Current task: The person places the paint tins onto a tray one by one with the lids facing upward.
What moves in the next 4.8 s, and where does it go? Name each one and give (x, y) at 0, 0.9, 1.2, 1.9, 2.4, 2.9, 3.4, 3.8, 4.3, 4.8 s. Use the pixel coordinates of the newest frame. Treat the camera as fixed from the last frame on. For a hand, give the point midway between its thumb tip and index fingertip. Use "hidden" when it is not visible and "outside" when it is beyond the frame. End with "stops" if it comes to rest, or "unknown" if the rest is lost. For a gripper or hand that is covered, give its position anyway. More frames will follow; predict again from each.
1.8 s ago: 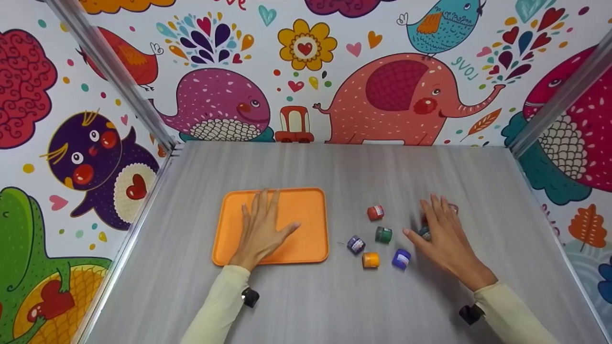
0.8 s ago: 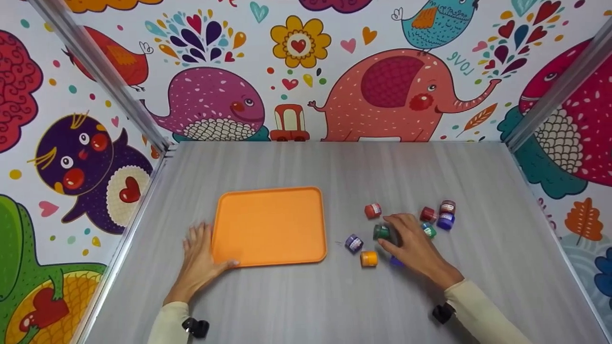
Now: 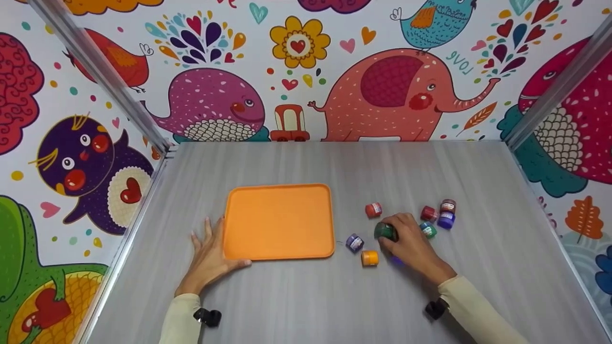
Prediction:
dark green paint tin: (384, 231) (371, 205) (357, 204) (337, 202) (327, 197) stops
right hand: (381, 235) (367, 212) (355, 210) (332, 208) (325, 204) (325, 203) (340, 203) (360, 212) (367, 217) (368, 218)

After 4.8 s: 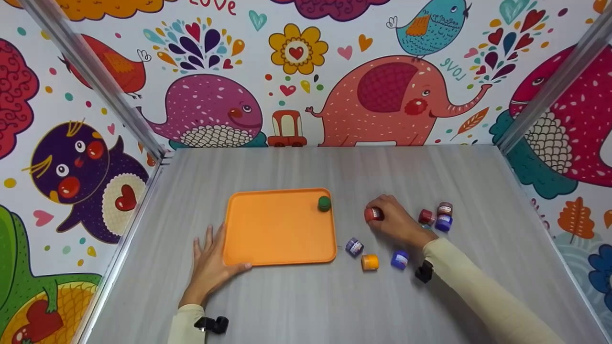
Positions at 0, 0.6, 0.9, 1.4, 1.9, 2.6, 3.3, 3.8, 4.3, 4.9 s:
red-orange paint tin: (373, 214) (367, 212) (362, 209) (352, 202) (336, 195) (312, 196) (287, 201) stops
right hand: (367, 222) (362, 220) (358, 218) (349, 210) (332, 202) (308, 203) (284, 209) (285, 207) (293, 204) (317, 201)

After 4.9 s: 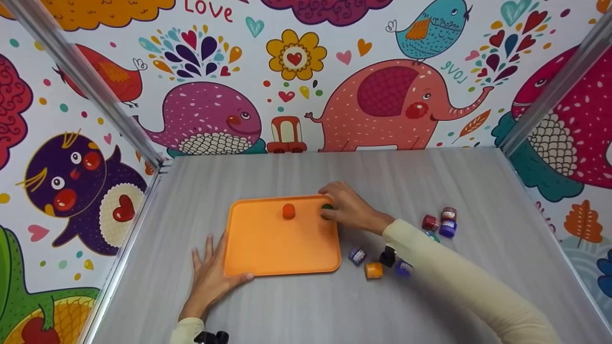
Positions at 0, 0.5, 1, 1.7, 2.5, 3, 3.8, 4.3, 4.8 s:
purple paint tin: (358, 256) (358, 256) (358, 256) (357, 254) (357, 252) (355, 241) (333, 226) (323, 216) (311, 211)
right hand: (318, 208) (335, 221) (345, 245) (352, 261) (351, 259) (350, 248) (329, 234) (319, 223) (309, 218)

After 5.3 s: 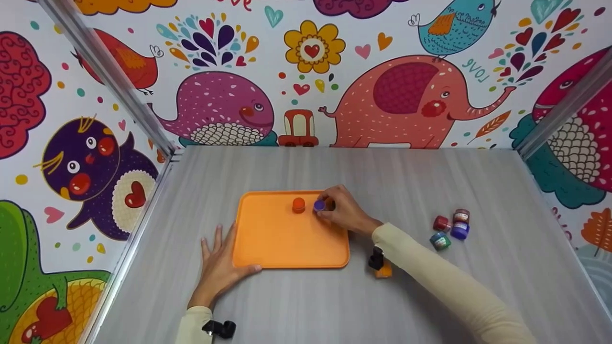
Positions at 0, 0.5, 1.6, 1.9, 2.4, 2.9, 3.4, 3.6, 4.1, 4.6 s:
yellow paint tin: (383, 271) (383, 271) (383, 271) (383, 271) (383, 271) (383, 270) (383, 269) (380, 266) (369, 243) (351, 235)
right hand: (317, 213) (320, 213) (353, 232) (361, 246) (372, 267) (375, 277) (376, 277) (374, 272) (366, 251) (348, 243)

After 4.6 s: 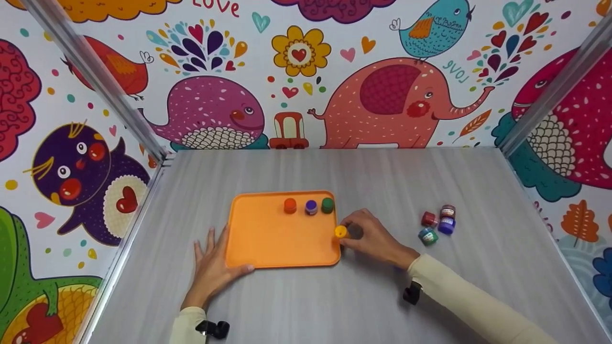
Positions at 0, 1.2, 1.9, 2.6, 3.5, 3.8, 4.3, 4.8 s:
yellow paint tin: (341, 232) (301, 225) (293, 222) stops
right hand: (338, 241) (298, 232) (290, 228) (293, 229) (335, 241) (355, 246) (381, 255) (394, 259)

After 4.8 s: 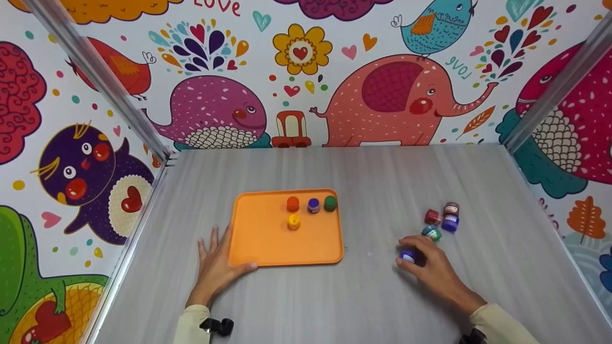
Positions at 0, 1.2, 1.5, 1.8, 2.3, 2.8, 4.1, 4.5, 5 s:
blue paint tin: (407, 257) (404, 262) (401, 260) (396, 251) (370, 243) (347, 235) (315, 221) stops
right hand: (397, 257) (403, 267) (401, 265) (395, 255) (367, 246) (345, 239) (313, 226) (312, 225) (329, 226)

